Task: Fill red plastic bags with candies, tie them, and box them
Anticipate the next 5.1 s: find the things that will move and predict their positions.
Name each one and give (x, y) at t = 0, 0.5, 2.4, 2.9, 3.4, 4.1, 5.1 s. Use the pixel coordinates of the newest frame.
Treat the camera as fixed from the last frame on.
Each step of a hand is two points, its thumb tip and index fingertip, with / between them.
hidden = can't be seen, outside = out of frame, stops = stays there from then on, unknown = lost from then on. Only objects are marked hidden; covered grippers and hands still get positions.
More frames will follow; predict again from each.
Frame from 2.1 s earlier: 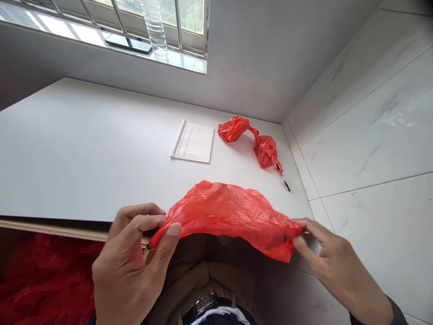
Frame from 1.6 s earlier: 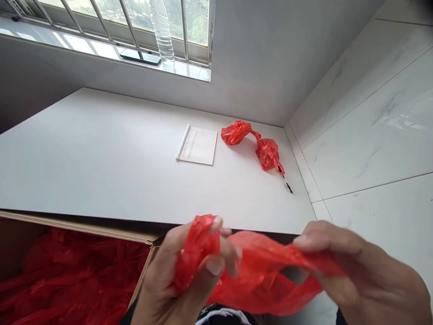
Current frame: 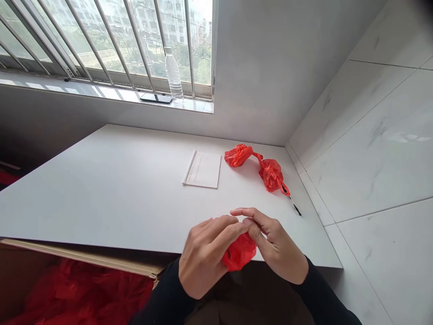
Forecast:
red plastic candy bag: (271, 174) (271, 174) (271, 174) (267, 170) (242, 206) (227, 226) (232, 222)
left hand: (236, 240)/(251, 235) (218, 243)/(235, 220) unknown
right hand: (245, 223)/(231, 215) (253, 232)/(249, 235) (234, 251)/(231, 243) (270, 188)/(267, 181) (238, 218)/(234, 202) (251, 227)/(250, 213) (269, 228)/(268, 223)

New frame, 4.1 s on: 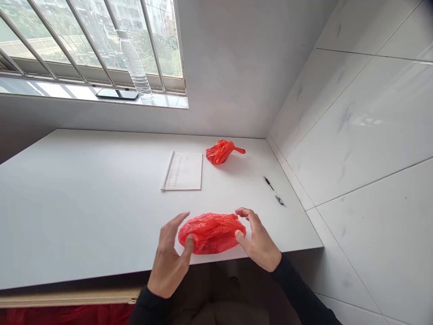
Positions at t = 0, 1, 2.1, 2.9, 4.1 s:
red plastic candy bag: (212, 233) (215, 231) (212, 247) (212, 244) (205, 249)
left hand: (191, 233)/(191, 217) (190, 231)/(185, 212) (194, 243)/(189, 239) (180, 263)/(184, 257) (172, 250)/(171, 228)
right hand: (238, 230)/(235, 215) (253, 232)/(252, 226) (213, 241)/(209, 236) (245, 241)/(235, 241) (211, 231)/(206, 225)

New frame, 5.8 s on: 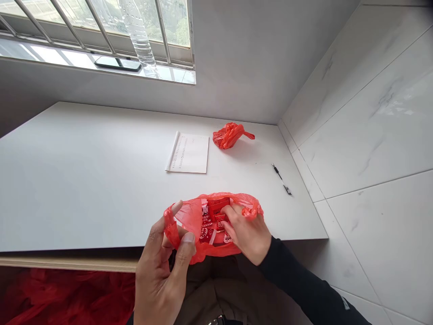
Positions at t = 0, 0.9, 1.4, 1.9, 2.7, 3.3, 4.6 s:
red plastic candy bag: (213, 226) (221, 226) (235, 232) (228, 229) (208, 236) (228, 242) (210, 224)
left hand: (192, 233)/(179, 206) (181, 212)/(198, 209) (246, 223)/(242, 233) (241, 229)/(243, 241) unknown
right hand: (228, 220)/(225, 216) (285, 204)/(289, 189) (257, 226)/(238, 225) (252, 225)/(240, 220) (240, 239)/(227, 221) (245, 218)/(238, 217) (250, 205)/(254, 211)

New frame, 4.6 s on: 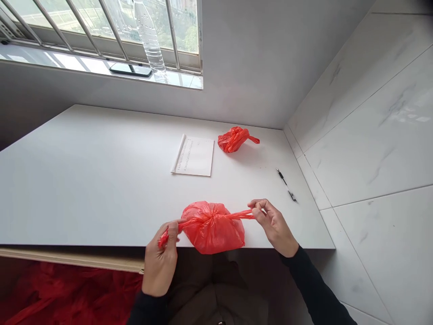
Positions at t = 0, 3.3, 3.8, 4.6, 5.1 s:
red plastic candy bag: (233, 139) (233, 139) (227, 138) (217, 213) (214, 218)
left hand: (176, 227)/(182, 227) (175, 203)/(167, 191) (170, 202)/(166, 191) (208, 222)/(214, 217) (212, 237)/(215, 220)
right hand: (253, 211)/(257, 216) (229, 164)/(222, 178) (230, 144)/(230, 142) (240, 211)/(231, 195) (232, 225)/(221, 216)

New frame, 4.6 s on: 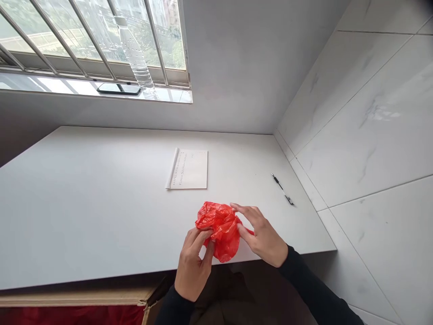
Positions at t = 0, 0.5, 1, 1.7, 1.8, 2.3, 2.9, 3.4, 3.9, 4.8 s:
red plastic candy bag: (219, 229) (216, 236) (217, 241) (218, 239) (219, 238) (222, 240) (212, 250) (213, 256) (212, 254) (214, 251)
left hand: (210, 239)/(216, 233) (216, 256)/(217, 238) (190, 256)/(189, 235) (193, 247)/(197, 242) (183, 247)/(185, 240) (190, 263)/(195, 250) (201, 270)/(185, 275) (181, 270)/(179, 258) (193, 247)/(193, 260) (187, 245)/(189, 258)
right hand: (241, 224)/(231, 208) (235, 240)/(223, 232) (243, 226)/(236, 213) (251, 227)/(248, 227) (258, 224)/(256, 222) (266, 222)/(262, 222) (239, 250)/(230, 242) (244, 243)/(243, 249) (236, 257)/(222, 258) (222, 243)/(225, 248)

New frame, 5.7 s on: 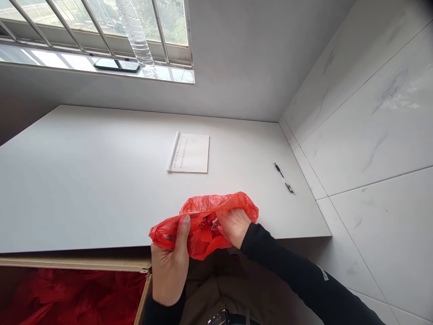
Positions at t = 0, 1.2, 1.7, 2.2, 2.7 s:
red plastic candy bag: (210, 225) (212, 225) (212, 226) (216, 230) (222, 228)
left hand: (190, 220)/(193, 222) (191, 219)/(196, 220) (188, 219)/(192, 221) (185, 222)/(187, 213) (194, 251)/(192, 222)
right hand: (224, 224)/(219, 219) (226, 227)/(218, 221) (219, 229)/(205, 214) (242, 240)/(229, 231) (288, 233)/(277, 217)

